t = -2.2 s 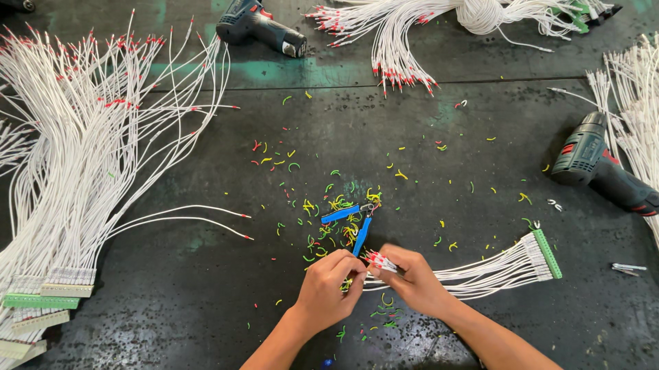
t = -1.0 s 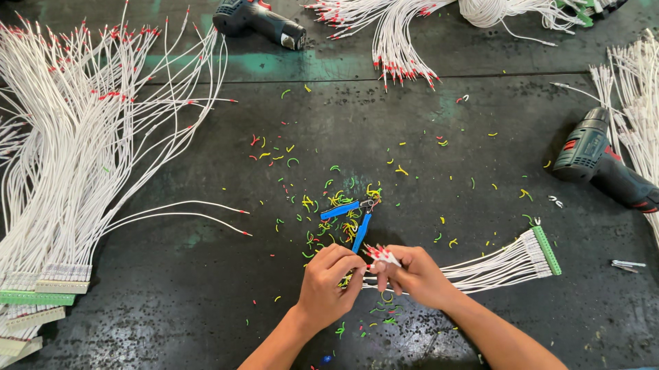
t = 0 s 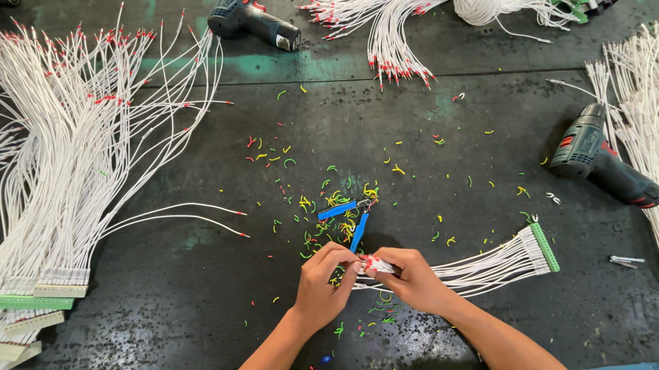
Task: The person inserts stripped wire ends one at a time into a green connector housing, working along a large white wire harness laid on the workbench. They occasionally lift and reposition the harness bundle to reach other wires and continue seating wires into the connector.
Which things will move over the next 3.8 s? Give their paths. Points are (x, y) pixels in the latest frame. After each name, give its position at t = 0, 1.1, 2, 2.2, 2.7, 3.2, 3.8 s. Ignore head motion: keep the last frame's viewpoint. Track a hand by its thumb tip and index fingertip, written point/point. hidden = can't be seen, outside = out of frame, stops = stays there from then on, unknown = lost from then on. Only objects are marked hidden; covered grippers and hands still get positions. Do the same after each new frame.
right hand: (370, 274)/(374, 273) (378, 263)/(377, 277) stops

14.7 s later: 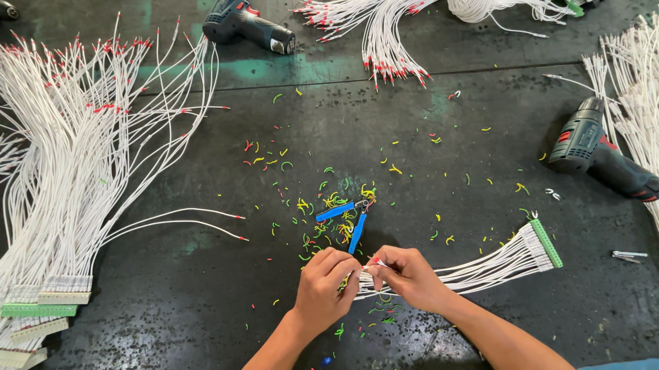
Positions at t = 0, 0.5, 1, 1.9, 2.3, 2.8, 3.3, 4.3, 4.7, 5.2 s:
left hand: (357, 273)/(356, 268) (357, 269)/(354, 255) (357, 270)/(354, 265) (360, 271)/(357, 266) (362, 270)/(359, 267) (363, 268)/(361, 265) (358, 264)/(356, 252) (359, 269)/(358, 265) (357, 276)/(357, 258) (355, 270)/(357, 254)
right hand: (372, 268)/(372, 274) (371, 270)/(365, 264) (375, 268)/(371, 264) (372, 271)/(367, 273) (383, 259)/(378, 251) (426, 282)/(428, 274) (384, 264)/(388, 261) (374, 267)/(371, 271) (406, 258)/(411, 252) (416, 284)/(425, 279)

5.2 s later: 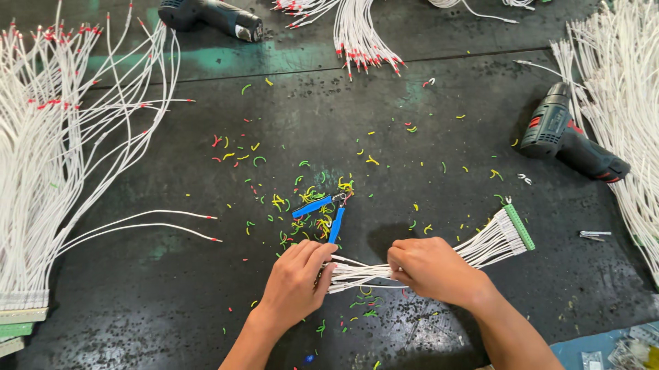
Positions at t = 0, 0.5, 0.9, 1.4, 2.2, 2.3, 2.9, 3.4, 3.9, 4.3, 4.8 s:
white wire harness with green connector: (458, 257) (448, 255) (453, 258) (447, 260) (449, 262) (452, 262) (432, 267) (480, 244) outside outside hidden
left hand: (331, 265)/(332, 249) (319, 258)/(316, 241) (315, 260)/(314, 241) (328, 263)/(326, 255) (336, 273)/(333, 269) (335, 273)/(333, 266) (315, 269)/(311, 253) (311, 269)/(310, 256) (313, 272)/(315, 259) (328, 268)/(327, 258) (324, 270)/(312, 278)
right hand: (392, 275)/(401, 269) (388, 269)/(389, 262) (369, 257)/(359, 249) (359, 261)/(355, 255) (352, 266)/(352, 266) (357, 261)/(359, 256) (500, 234)/(519, 231) (631, 196)/(627, 162) outside outside (425, 349)/(418, 348)

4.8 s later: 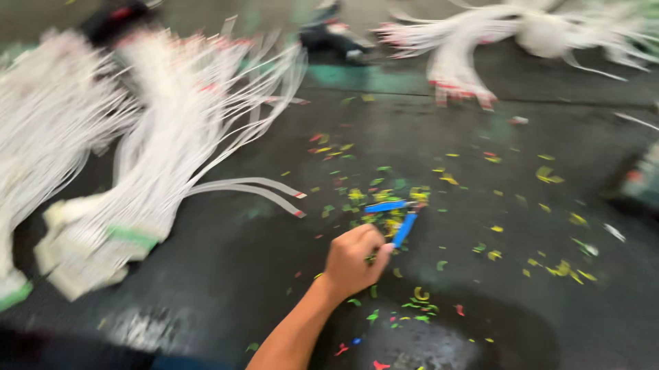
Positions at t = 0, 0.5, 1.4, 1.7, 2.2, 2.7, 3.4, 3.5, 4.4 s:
white wire bundle with green and beige connectors: (165, 185) (165, 185) (171, 162) (175, 164) (297, 203) (352, 213) (331, 207) (331, 206) (352, 214)
white wire harness with beige connector: (185, 180) (185, 180) (193, 156) (192, 159) (304, 196) (352, 205) (343, 206) (343, 205) (487, 255)
left hand: (390, 245)/(379, 248) (278, 202)/(264, 188) (155, 198)/(131, 185) (188, 203)/(170, 204) (334, 241)/(335, 227) (387, 301)/(386, 287) (413, 260)/(412, 242) (415, 263)/(410, 250) (279, 247)/(285, 220)
right hand: (472, 335)/(466, 327) (440, 254)/(439, 238) (437, 260)/(424, 232) (444, 253)/(431, 231) (429, 285)/(426, 244) (446, 260)/(462, 230) (422, 283)/(429, 250) (423, 280)/(435, 244) (625, 273)/(620, 252)

